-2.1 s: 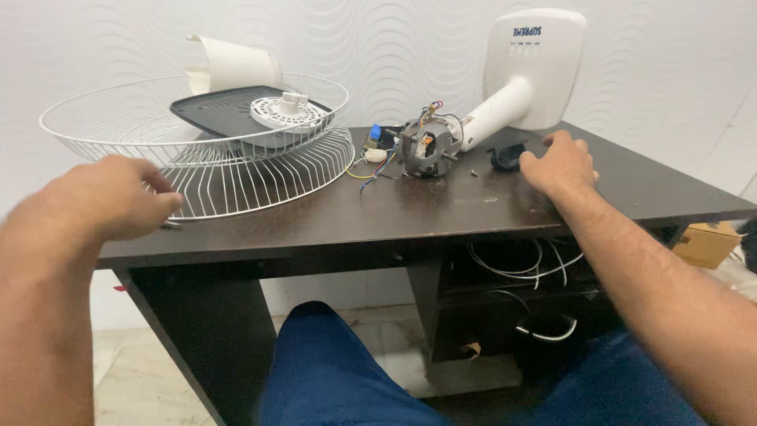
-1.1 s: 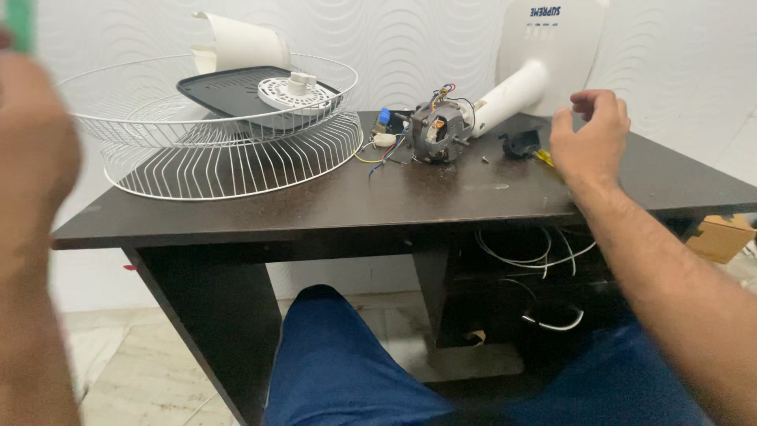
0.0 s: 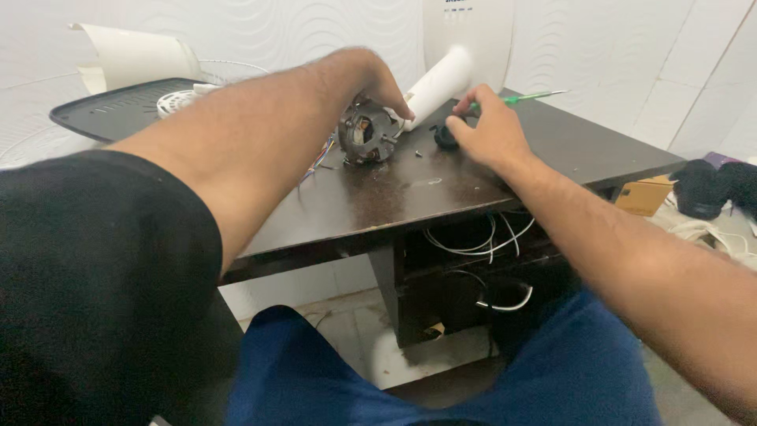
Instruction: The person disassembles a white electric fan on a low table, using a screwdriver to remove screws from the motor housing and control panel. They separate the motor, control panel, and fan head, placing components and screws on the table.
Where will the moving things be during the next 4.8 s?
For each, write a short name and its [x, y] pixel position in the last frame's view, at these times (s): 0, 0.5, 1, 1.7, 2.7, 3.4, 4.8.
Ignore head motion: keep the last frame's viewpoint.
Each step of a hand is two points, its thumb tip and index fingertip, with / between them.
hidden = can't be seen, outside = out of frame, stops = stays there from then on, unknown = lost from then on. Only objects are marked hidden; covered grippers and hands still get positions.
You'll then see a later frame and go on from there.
green-handled screwdriver: [516, 99] [565, 97] [544, 100] [563, 97] [518, 89] hidden [441, 106]
white fan stand with motor: [450, 71] [445, 68] [450, 64] [456, 69] [486, 69] [493, 51] [495, 49]
left hand: [407, 125]/[381, 104] [387, 115]/[375, 99] [466, 127]/[461, 108] [396, 126]/[391, 107] [420, 116]/[408, 98] [426, 115]/[405, 93] [422, 112]/[413, 97]
right hand: [451, 120]/[464, 102] [505, 97]/[513, 89] [484, 138]/[501, 115] [499, 107]/[513, 98] [502, 84]/[492, 79] [499, 69]/[483, 91] [450, 105]/[441, 125]

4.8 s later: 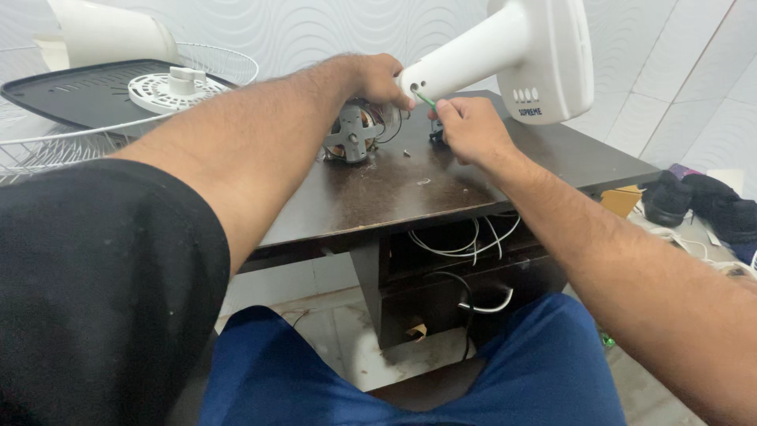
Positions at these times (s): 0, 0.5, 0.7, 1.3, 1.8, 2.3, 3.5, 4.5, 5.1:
white fan stand with motor: [487, 47] [486, 47] [487, 47] [485, 47] [483, 50] [481, 48] [477, 46] [479, 47] [469, 45]
left hand: [410, 109]/[401, 92] [411, 110]/[401, 88] [411, 110]/[401, 88] [416, 113]/[400, 88] [415, 114]/[398, 92] [415, 114]/[398, 92] [411, 118]/[393, 98] [415, 114]/[425, 93] [404, 120]/[429, 88]
right hand: [440, 102]/[429, 123] [443, 103]/[431, 127] [442, 102]/[429, 126] [434, 97]/[434, 118] [433, 113]/[461, 119] [433, 102]/[439, 124] [440, 114]/[447, 116] [423, 122]/[438, 123] [430, 102]/[433, 113]

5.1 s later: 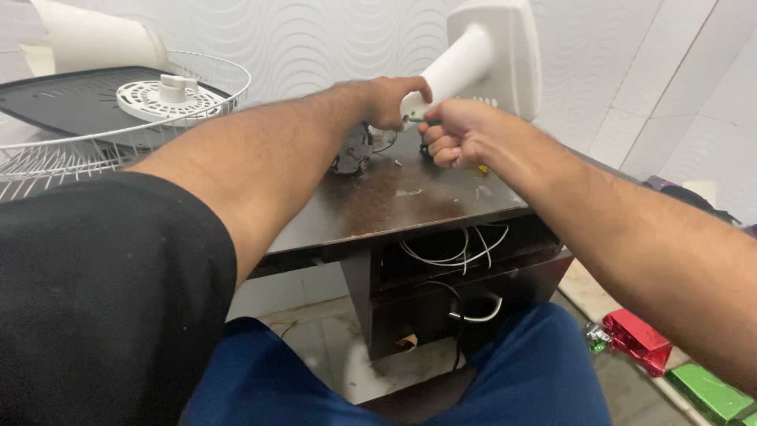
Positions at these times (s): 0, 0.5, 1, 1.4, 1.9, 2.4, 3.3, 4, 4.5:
green-handled screwdriver: [422, 120] [416, 117] [418, 120] [423, 124] [411, 120] [416, 127] [407, 128] [421, 129] [403, 131]
white fan stand with motor: [465, 60] [453, 60] [451, 57] [451, 62] [448, 57] [451, 61] [444, 59] [447, 59] [440, 62]
left hand: [400, 130]/[425, 100] [397, 133]/[423, 100] [397, 132]/[410, 124] [397, 134]/[410, 123] [394, 133]/[414, 121] [396, 134]/[406, 130] [391, 137]/[409, 127] [393, 134]/[405, 132] [387, 138]/[399, 133]
right hand: [426, 114]/[428, 124] [415, 119]/[435, 128] [417, 131]/[441, 131] [419, 116]/[418, 132] [411, 124]/[435, 134] [410, 132]/[434, 142] [412, 138]/[436, 138] [417, 119]/[423, 138] [415, 142]/[433, 141]

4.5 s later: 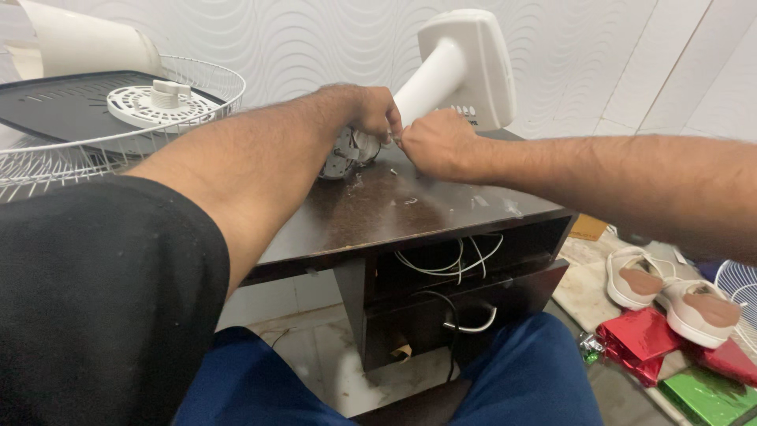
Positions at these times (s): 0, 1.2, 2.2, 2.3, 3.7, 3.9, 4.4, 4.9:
green-handled screwdriver: [400, 140] [402, 140] [401, 144] [401, 147] hidden [407, 154] [402, 154] [411, 158]
white fan stand with motor: [436, 72] [443, 74] [446, 77] [448, 81] [442, 84] [445, 87] [447, 90] [453, 86]
left hand: [384, 146]/[396, 141] [387, 149]/[406, 141] [386, 153]/[403, 147] [386, 154]/[403, 148] [384, 156]/[397, 154] [384, 160]/[397, 154] [386, 163]/[398, 160] [386, 158]/[405, 153]
right hand: [411, 150]/[429, 150] [411, 153]/[430, 154] [402, 150]/[423, 158] [404, 155]/[426, 161] [401, 151]/[419, 169] [404, 146]/[413, 168] [417, 165]/[428, 164] [403, 149]/[404, 171]

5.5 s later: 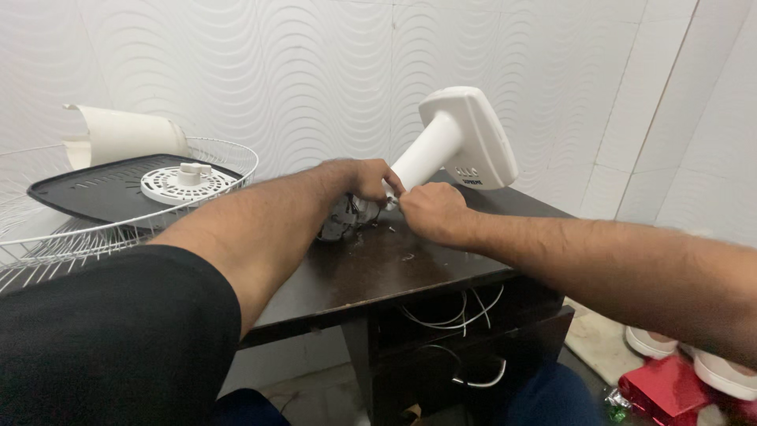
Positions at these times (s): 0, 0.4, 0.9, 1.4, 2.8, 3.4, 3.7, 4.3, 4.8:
green-handled screwdriver: [397, 201] [404, 204] [394, 194] [397, 200] [479, 188] [483, 205] [489, 209] stops
white fan stand with motor: [435, 142] [442, 142] [437, 139] [435, 138] [430, 139] [419, 134] [432, 140] [442, 142] [444, 140]
left hand: [384, 208]/[405, 201] [382, 208]/[406, 201] [383, 206]/[402, 196] [382, 201]/[401, 196] [391, 199]/[396, 163] [396, 191]/[382, 172] [398, 189]/[397, 170] [345, 227]/[348, 170] [354, 195]/[328, 175]
right hand: [417, 212]/[421, 210] [399, 202]/[405, 217] [405, 213]/[414, 211] [397, 197]/[396, 208] [479, 191]/[482, 190] [484, 191]/[504, 177] [485, 177]/[525, 154] [500, 159]/[528, 154] [499, 155]/[525, 163]

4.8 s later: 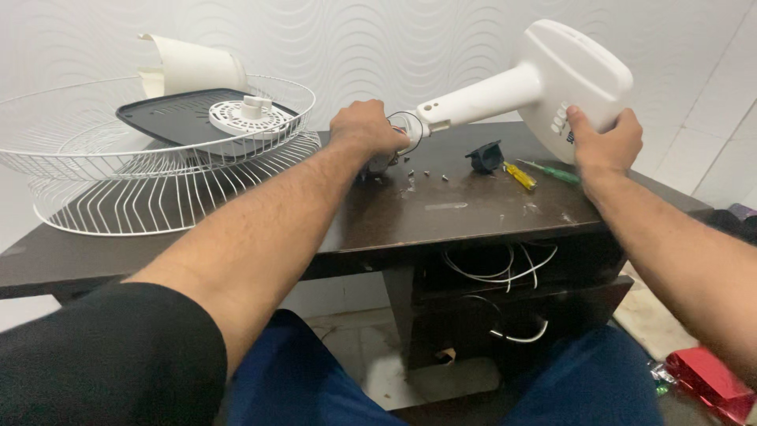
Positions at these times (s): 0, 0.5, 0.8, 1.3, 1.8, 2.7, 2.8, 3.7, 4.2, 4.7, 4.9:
white fan stand with motor: [509, 90] [507, 101] [513, 101] [528, 94] [551, 94] [552, 100] [542, 96] [505, 115] [513, 114] [508, 108] [509, 109]
left hand: [404, 145]/[378, 123] [401, 157]/[386, 108] [405, 142]/[394, 108] [397, 109]/[398, 84] [419, 117]/[421, 88] [441, 130]/[442, 88] [454, 130]/[455, 93] [501, 186]/[499, 170] [467, 168]/[478, 155] [473, 175]/[476, 149] [475, 179]/[473, 152]
right hand: [570, 111]/[598, 123] [577, 112]/[598, 108] [585, 109]/[605, 108] [585, 119]/[604, 110] [604, 115]/[622, 111] [575, 119]/[594, 108] [559, 120]/[579, 110] [535, 94]/[545, 99] [530, 124]/[532, 121] [513, 139]/[532, 119] [504, 144]/[534, 119]

